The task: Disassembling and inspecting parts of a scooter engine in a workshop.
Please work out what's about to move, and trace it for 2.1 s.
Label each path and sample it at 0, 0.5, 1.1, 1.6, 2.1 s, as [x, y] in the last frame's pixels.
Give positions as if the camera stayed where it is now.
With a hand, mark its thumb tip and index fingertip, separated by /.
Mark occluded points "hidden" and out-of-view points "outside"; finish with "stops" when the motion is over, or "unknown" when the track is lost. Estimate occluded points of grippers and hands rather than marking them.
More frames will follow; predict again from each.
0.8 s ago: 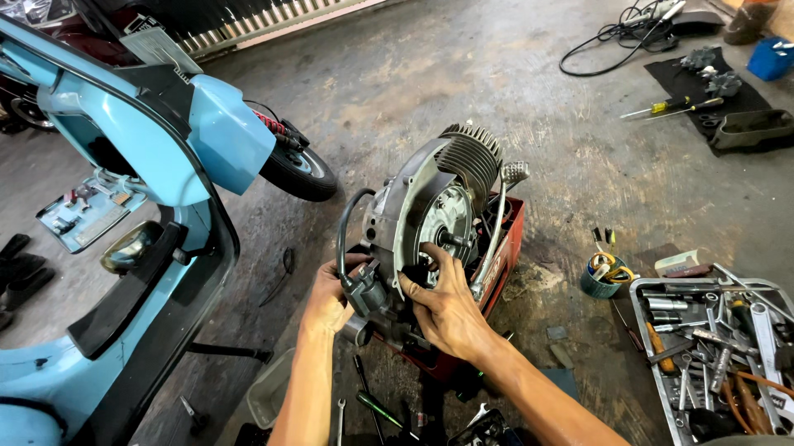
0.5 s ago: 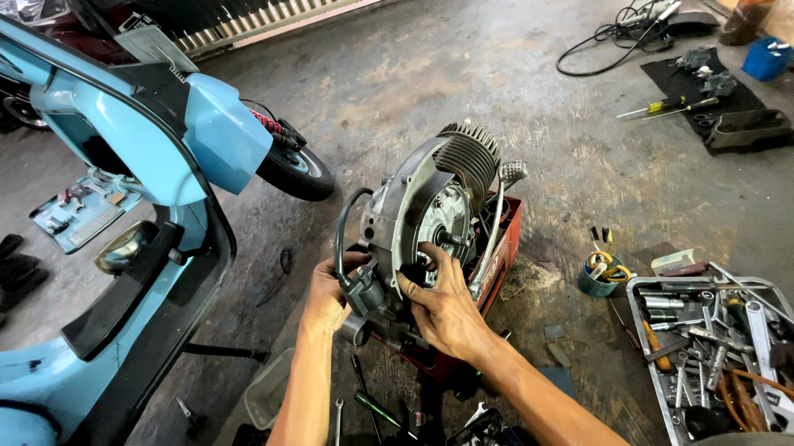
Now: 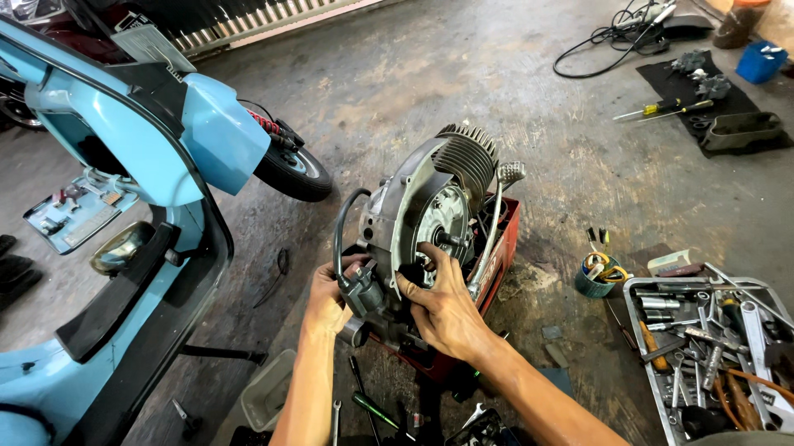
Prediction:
left hand: [368, 266]/[368, 258] [368, 265]/[363, 251] [367, 265]/[363, 249] [368, 264]/[363, 247] [346, 263]/[355, 251]

